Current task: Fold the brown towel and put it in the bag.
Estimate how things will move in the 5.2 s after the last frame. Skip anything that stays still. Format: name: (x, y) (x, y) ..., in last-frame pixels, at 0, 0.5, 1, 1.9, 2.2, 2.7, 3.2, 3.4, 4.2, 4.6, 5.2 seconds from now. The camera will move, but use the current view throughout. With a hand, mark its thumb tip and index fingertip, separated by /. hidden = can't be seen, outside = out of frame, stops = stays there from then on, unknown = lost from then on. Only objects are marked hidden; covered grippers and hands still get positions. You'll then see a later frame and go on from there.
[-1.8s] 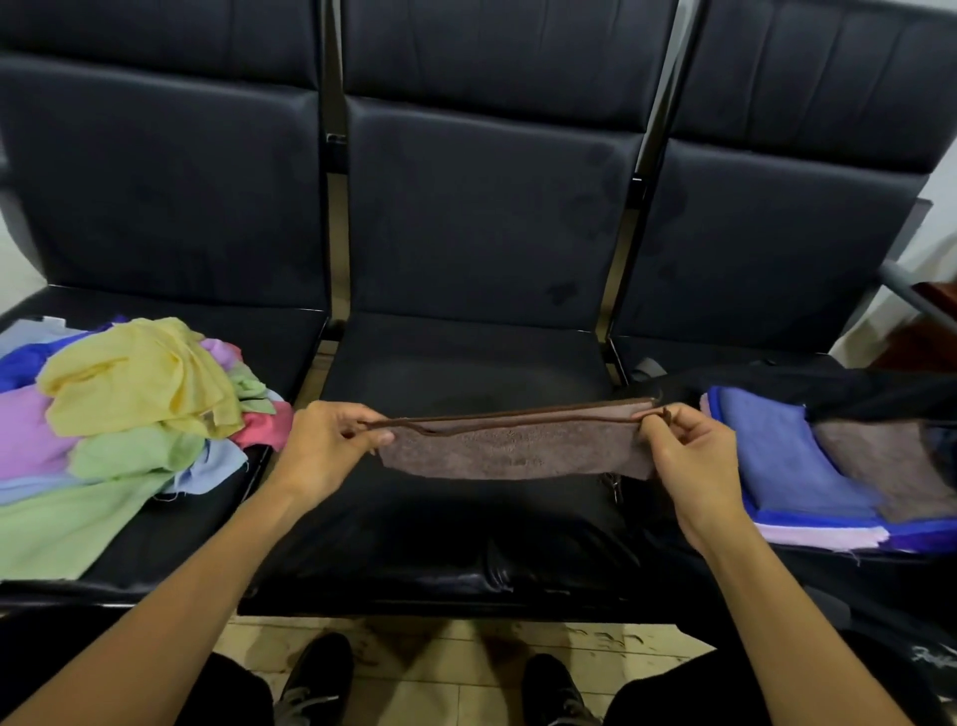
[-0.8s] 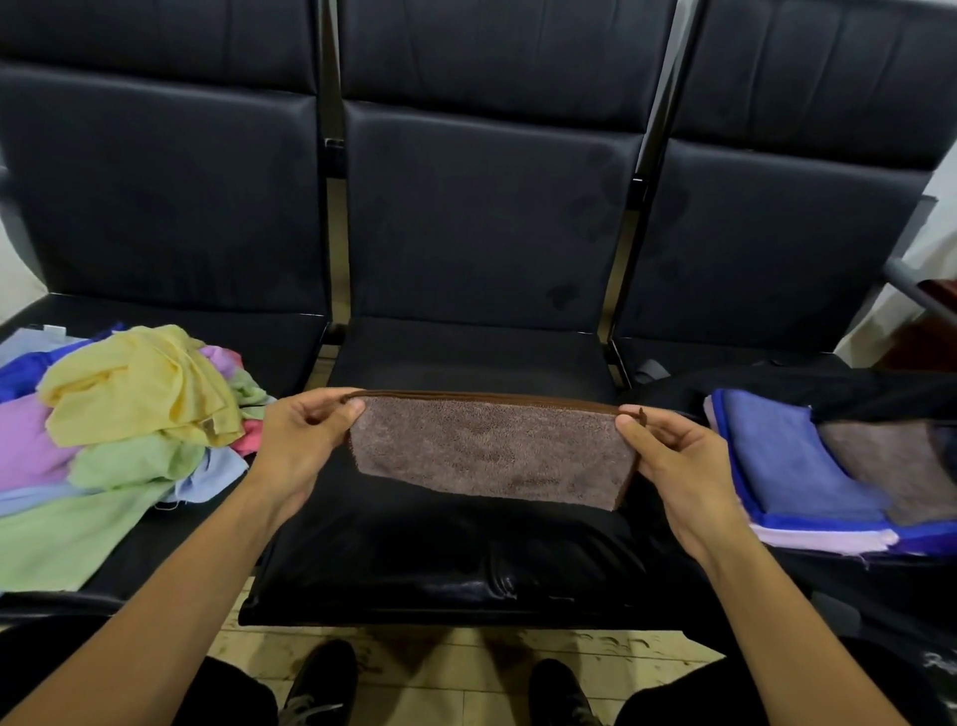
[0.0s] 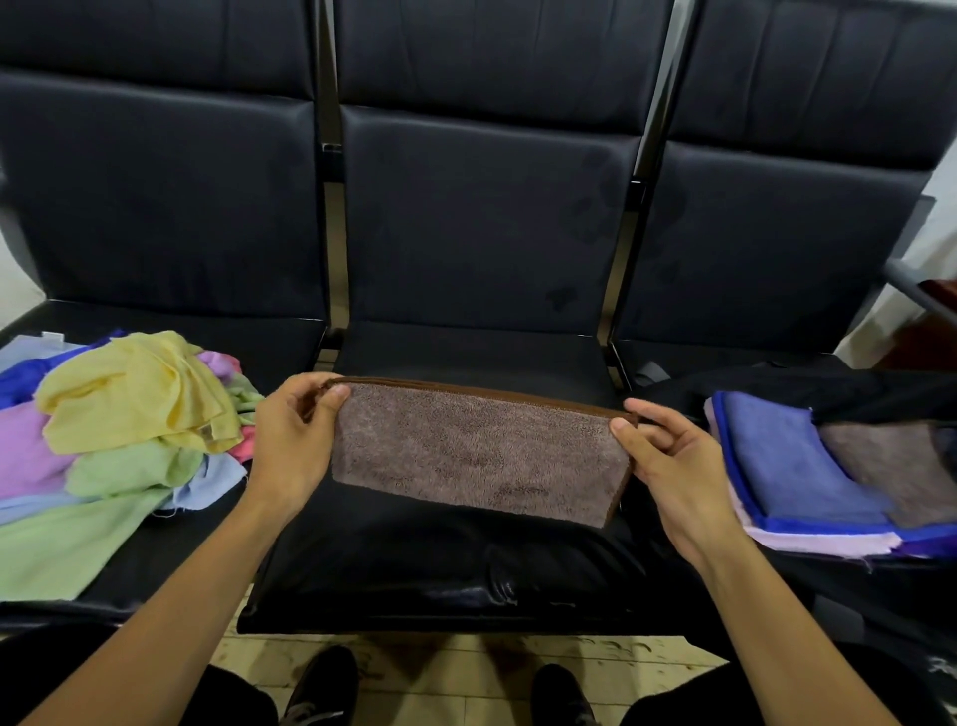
brown towel: (478, 449) (484, 473) (485, 466) (536, 476) (517, 479) (513, 482) (520, 480) (520, 484) (514, 482) (507, 469) (518, 448)
left hand: (337, 388)/(346, 377) (333, 373)/(344, 393) (379, 379)/(394, 390) (516, 428)/(518, 413) (515, 423)/(511, 419) (509, 417)/(508, 415) (504, 429)/(522, 416) (505, 441)/(523, 433) (506, 446)/(519, 442) (503, 421)/(514, 401) (470, 369)/(471, 395)
right hand: (616, 425)/(621, 400) (626, 409)/(625, 410) (602, 411)/(594, 415) (523, 425)/(518, 415) (520, 429)/(510, 421) (523, 448)/(517, 447) (534, 446)/(520, 455) (532, 450)/(519, 460) (516, 473)/(520, 465) (512, 459)/(528, 445) (564, 402)/(547, 410)

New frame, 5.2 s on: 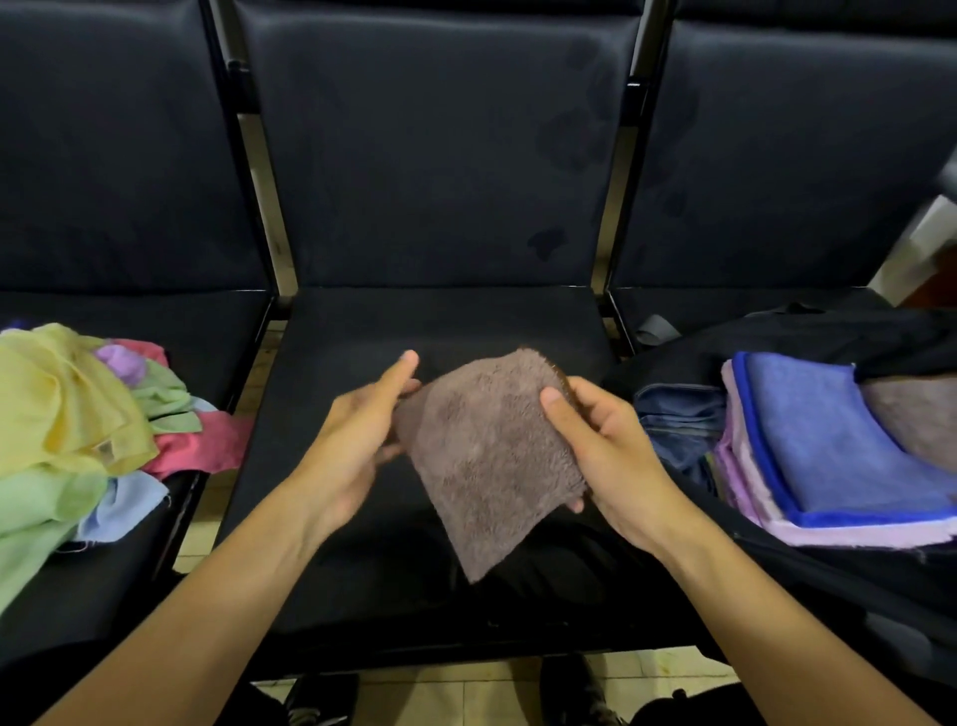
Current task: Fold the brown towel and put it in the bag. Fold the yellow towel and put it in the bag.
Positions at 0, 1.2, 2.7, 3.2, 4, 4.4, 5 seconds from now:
brown towel: (487, 452) (814, 422) hidden hidden hidden (819, 418) (819, 418)
yellow towel: (63, 400) (63, 400) (63, 400) (63, 400) (33, 397) (272, 492) (447, 495)
left hand: (418, 354)/(429, 382) (813, 443)/(807, 381) (198, 513)/(219, 498) (93, 494)/(60, 443) (77, 462)/(87, 438) (201, 463)/(214, 421) (402, 521)/(372, 542)
right hand: (545, 390)/(524, 402) (928, 471)/(891, 420) (195, 476)/(210, 449) (104, 516)/(70, 447) (95, 458)/(62, 429) (236, 424)/(247, 466) (562, 428)/(535, 416)

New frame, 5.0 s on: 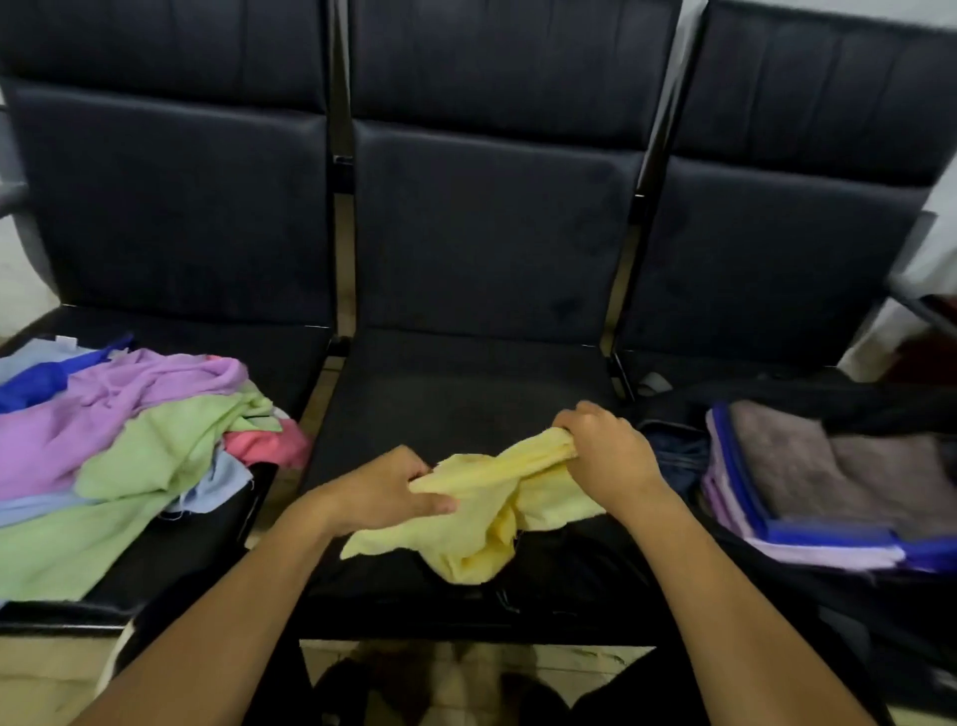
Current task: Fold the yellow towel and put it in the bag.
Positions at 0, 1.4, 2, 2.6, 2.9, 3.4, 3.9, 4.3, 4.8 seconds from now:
yellow towel: (478, 501) (562, 447) (523, 286) (470, 588) (471, 558) (479, 547) (476, 546) (469, 549) (470, 541)
left hand: (456, 500)/(433, 514) (310, 91)/(288, 115) (260, 200)/(265, 219) (279, 609)/(282, 594) (367, 576)/(328, 582) (354, 473)/(332, 493) (365, 442)/(370, 445) (374, 417)/(368, 415) (373, 438)/(371, 439)
right hand: (581, 443)/(559, 434) (800, 175)/(797, 178) (697, 251)/(698, 265) (564, 591)/(596, 586) (562, 565)/(593, 552) (552, 485)/(544, 450) (554, 417)/(558, 439) (524, 434)/(530, 434) (525, 452)/(541, 444)

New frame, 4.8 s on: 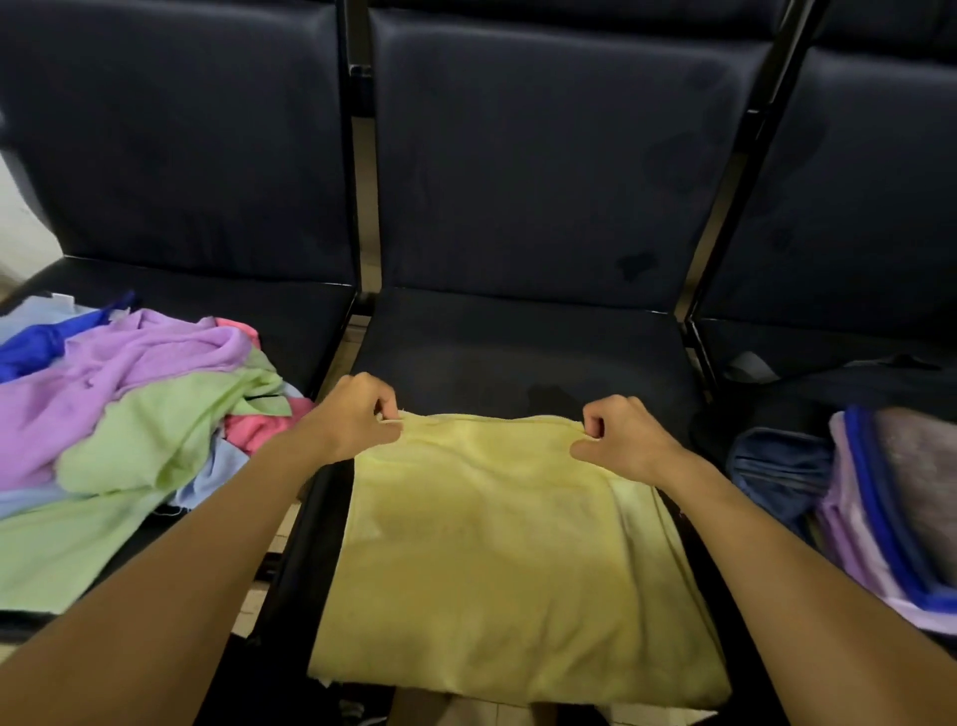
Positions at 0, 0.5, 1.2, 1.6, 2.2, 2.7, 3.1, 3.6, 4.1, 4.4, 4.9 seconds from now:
yellow towel: (508, 554) (513, 574) (530, 657) (540, 684) (544, 718) outside outside outside outside outside outside
left hand: (394, 429)/(392, 433) (371, 435)/(364, 434) (303, 552)/(315, 542) (299, 580)/(309, 573) (283, 612)/(298, 616) (266, 566)/(300, 573) (447, 717)/(459, 634) outside outside outside (488, 706)/(466, 716)
right hand: (581, 453)/(603, 446) (653, 491)/(687, 499) (788, 628)/(783, 609) (854, 635)/(841, 604) (856, 629)/(850, 633) (886, 623)/(812, 589) (773, 690)/(729, 665) outside outside outside (643, 701)/(650, 705)

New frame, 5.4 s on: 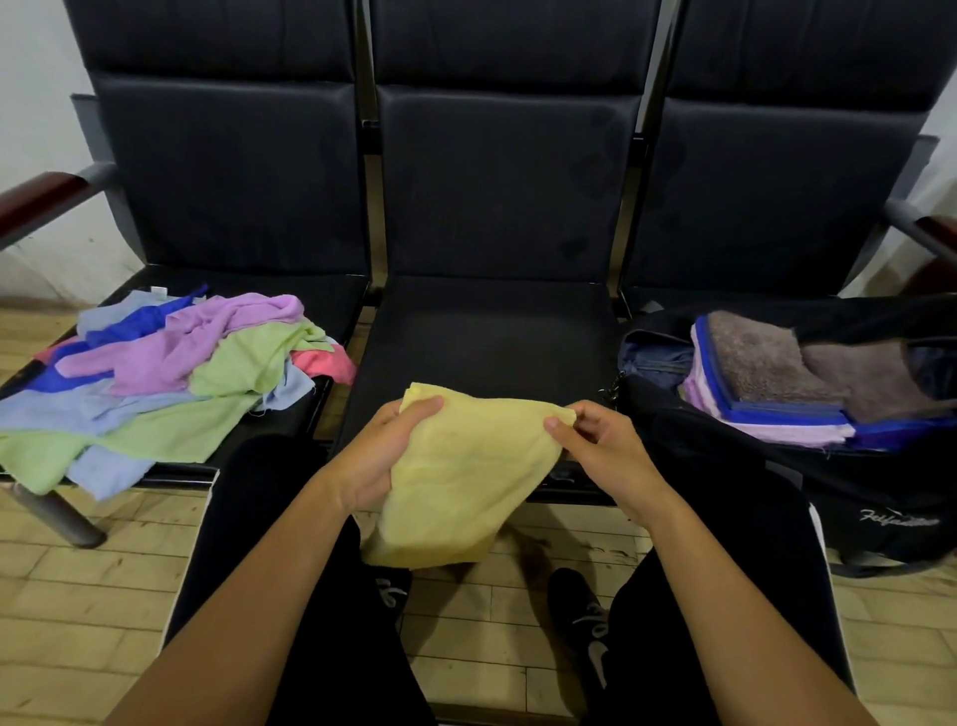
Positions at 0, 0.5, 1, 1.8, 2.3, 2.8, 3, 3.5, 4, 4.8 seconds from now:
yellow towel: (464, 472) (433, 485) (448, 483) (491, 433) (486, 439) (489, 436) (494, 440) (500, 449) (514, 410) (682, 360)
left hand: (444, 399)/(462, 406) (412, 384)/(448, 400) (394, 374)/(429, 383) (443, 432)/(461, 408) (419, 405)/(410, 416) (406, 377)/(443, 397) (408, 386)/(442, 391) (425, 420)/(443, 406) (456, 399)/(462, 342) (651, 345)/(662, 265)
right hand: (548, 420)/(544, 426) (473, 507)/(465, 506) (482, 473)/(466, 454) (540, 422)/(522, 406) (560, 408)/(572, 429) (548, 417)/(533, 407) (558, 412)/(542, 400) (583, 384)/(550, 400) (580, 378)/(567, 359) (729, 340)/(731, 314)

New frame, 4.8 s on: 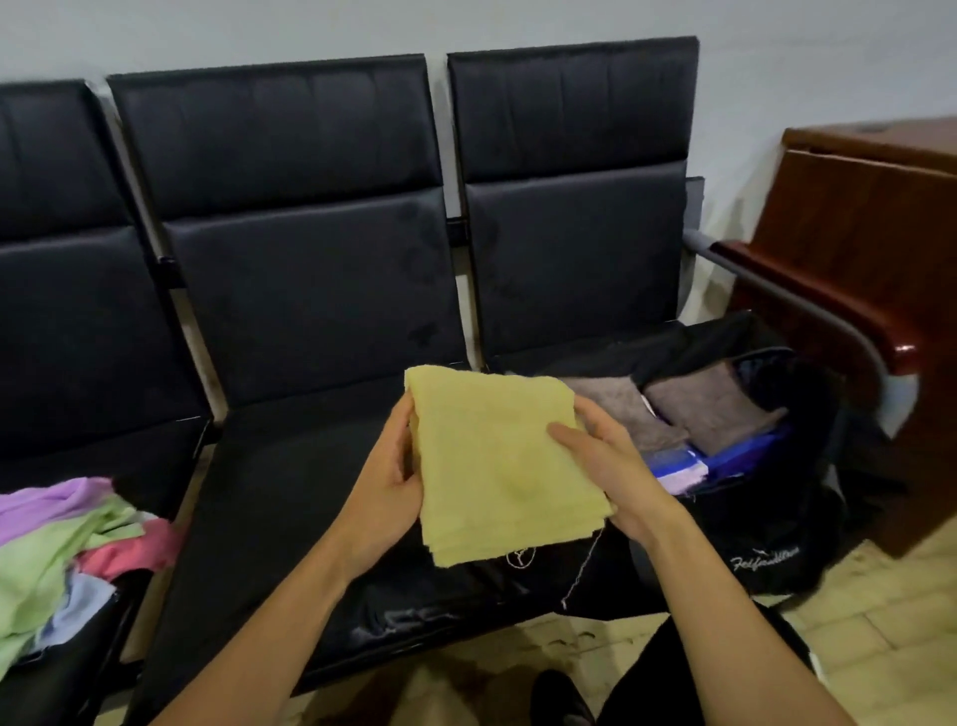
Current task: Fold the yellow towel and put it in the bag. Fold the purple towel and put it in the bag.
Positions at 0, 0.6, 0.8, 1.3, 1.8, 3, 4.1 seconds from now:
yellow towel: (501, 464) (699, 362) (740, 332) (743, 363) (748, 356) hidden hidden
purple towel: (45, 506) (45, 506) (45, 506) (45, 506) (45, 506) (45, 506) (8, 575)
left hand: (458, 462)/(441, 378) (621, 403)/(584, 334) (665, 380)/(626, 309) (699, 412)/(685, 381) (697, 403)/(697, 401) (75, 610)/(93, 596) outside
right hand: (549, 424)/(546, 394) (701, 382)/(699, 365) (748, 353)/(751, 349) (752, 412)/(776, 391) (731, 397)/(745, 388) (104, 591)/(74, 559) (17, 520)/(15, 522)

